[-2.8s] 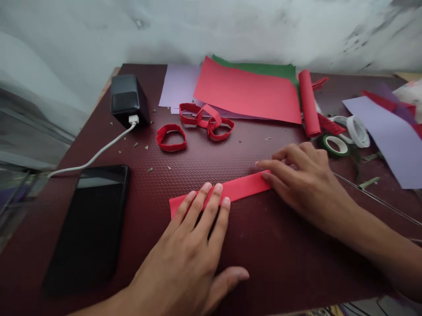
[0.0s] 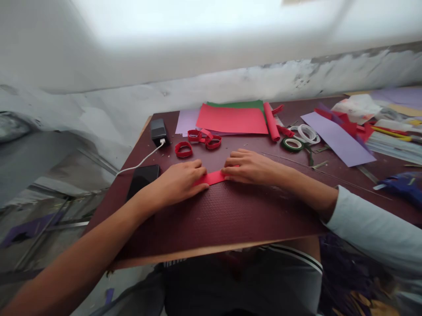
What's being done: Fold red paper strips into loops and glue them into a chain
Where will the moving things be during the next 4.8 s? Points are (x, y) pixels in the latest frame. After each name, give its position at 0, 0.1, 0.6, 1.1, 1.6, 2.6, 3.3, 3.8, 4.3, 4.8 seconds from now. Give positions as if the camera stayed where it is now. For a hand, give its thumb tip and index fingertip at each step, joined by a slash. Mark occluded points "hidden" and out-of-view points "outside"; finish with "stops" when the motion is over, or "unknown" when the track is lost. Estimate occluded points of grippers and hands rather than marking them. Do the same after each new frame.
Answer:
folded red paper strip: (215, 177) (214, 177) (218, 173) (220, 173) (225, 184) stops
left hand: (208, 184)/(203, 180) (207, 183)/(202, 181) (205, 177)/(208, 172) (207, 180)/(206, 180) (215, 189)/(215, 191) (211, 183)/(217, 181) (209, 180)/(207, 188) (205, 183)/(210, 184) (210, 184)/(216, 182) (242, 219)/(228, 189)
right hand: (224, 179)/(223, 175) (224, 182)/(223, 175) (228, 165)/(224, 163) (235, 166)/(238, 171) (236, 186)/(240, 190) (235, 177)/(247, 182) stops

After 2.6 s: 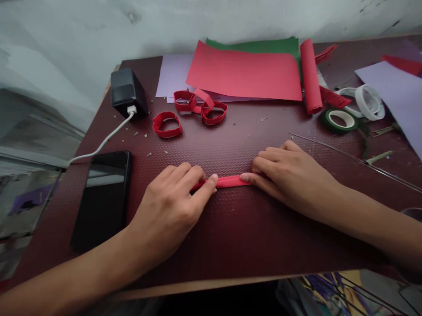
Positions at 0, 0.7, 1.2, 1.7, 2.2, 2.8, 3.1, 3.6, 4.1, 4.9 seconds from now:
left hand: (207, 187)/(217, 180) (204, 180)/(202, 190) (199, 182)/(206, 181) (206, 186)/(214, 180) (254, 249)/(233, 192) (255, 263)/(233, 193) (253, 260)/(233, 192) (255, 243)/(234, 187) (253, 236)/(236, 186) (240, 238)/(221, 189)
right hand: (244, 174)/(260, 180) (243, 174)/(261, 179) (243, 172)/(260, 179) (242, 171)/(261, 179) (242, 170)/(260, 178) (242, 170)/(263, 179) (247, 171)/(270, 177) (249, 169)/(273, 176) (295, 158)/(309, 168) (261, 172)/(270, 172)

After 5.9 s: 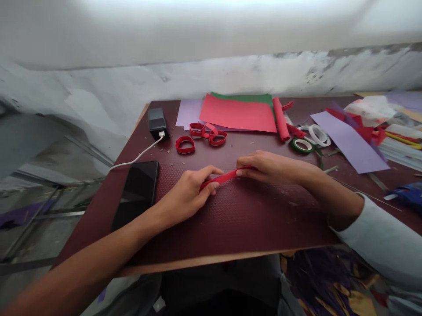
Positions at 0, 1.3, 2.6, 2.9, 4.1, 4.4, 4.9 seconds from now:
folded red paper strip: (226, 178) (233, 171) (228, 180) (230, 179) (236, 163) (243, 161) (247, 158)
left hand: (217, 183)/(225, 175) (231, 190)/(220, 190) (233, 187)/(224, 198) (229, 188)/(221, 200) (222, 175)/(216, 184) (223, 176)/(218, 186) (231, 181)/(222, 192)
right hand: (237, 174)/(248, 176) (255, 148)/(260, 153) (239, 166)/(246, 171) (243, 164)/(257, 169) (261, 145)/(272, 154) (263, 140)/(267, 148) (240, 169)/(242, 168)

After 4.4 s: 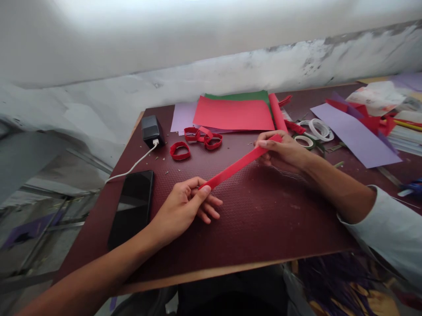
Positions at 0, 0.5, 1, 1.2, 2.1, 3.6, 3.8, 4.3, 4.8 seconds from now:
folded red paper strip: (237, 166) (242, 164) (244, 170) (242, 173) (235, 181) (234, 171) (239, 174) (243, 171) (239, 209)
left hand: (218, 184)/(214, 194) (225, 190)/(218, 201) (228, 196)/(220, 207) (229, 194)/(223, 208) (225, 195)/(221, 210) (219, 196)/(221, 191) (227, 203)/(228, 197) (225, 204)/(230, 204) (229, 242)/(254, 221)
right hand: (257, 143)/(264, 150) (234, 176)/(237, 174) (230, 186)/(236, 185) (227, 188)/(237, 191) (244, 163)/(264, 169) (253, 150)/(266, 156) (253, 152)/(261, 155) (232, 184)/(241, 186) (231, 186)/(242, 190)

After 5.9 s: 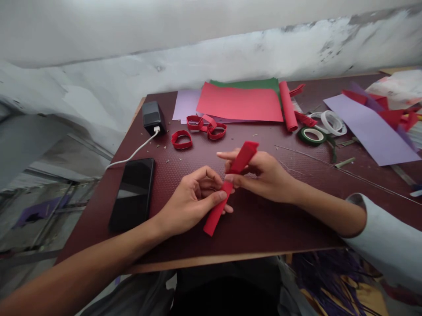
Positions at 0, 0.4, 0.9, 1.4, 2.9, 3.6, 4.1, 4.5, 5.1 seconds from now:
folded red paper strip: (228, 186) (228, 185) (231, 184) (231, 179) (224, 168) (224, 167) (225, 165) (224, 166) (221, 167)
left hand: (233, 193)/(222, 188) (234, 193)/(224, 190) (233, 189)/(229, 190) (232, 187)/(220, 193) (218, 175)/(210, 178) (219, 172)/(208, 176) (218, 170)/(207, 173) (219, 172)/(207, 175) (216, 174)/(207, 162)
right hand: (229, 178)/(215, 166) (226, 180)/(223, 182) (235, 174)/(226, 176) (237, 168)/(232, 174) (238, 164)/(244, 161) (242, 162)/(241, 147) (246, 161)/(244, 149) (245, 160)/(240, 153) (238, 162)/(236, 156)

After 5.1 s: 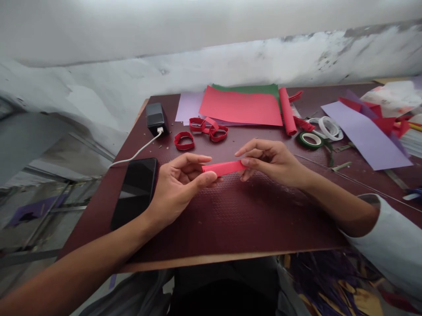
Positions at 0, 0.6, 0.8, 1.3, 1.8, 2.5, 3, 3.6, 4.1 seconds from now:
folded red paper strip: (224, 168) (230, 186) (230, 191) (226, 182) (232, 191) (227, 182) (228, 174) (226, 185) (226, 190)
left hand: (220, 174)/(210, 162) (227, 184)/(222, 173) (225, 178)/(222, 169) (208, 162)/(211, 164) (215, 166)/(221, 174) (230, 179)/(221, 174) (226, 181)/(230, 180) (236, 189)/(224, 192) (232, 185)/(225, 187)
right hand: (241, 163)/(238, 158) (229, 178)/(225, 174) (236, 175)/(230, 177) (257, 142)/(240, 157) (250, 151)/(240, 162) (231, 179)/(233, 174) (227, 181)/(233, 173) (227, 186)/(232, 184) (226, 190)/(225, 181)

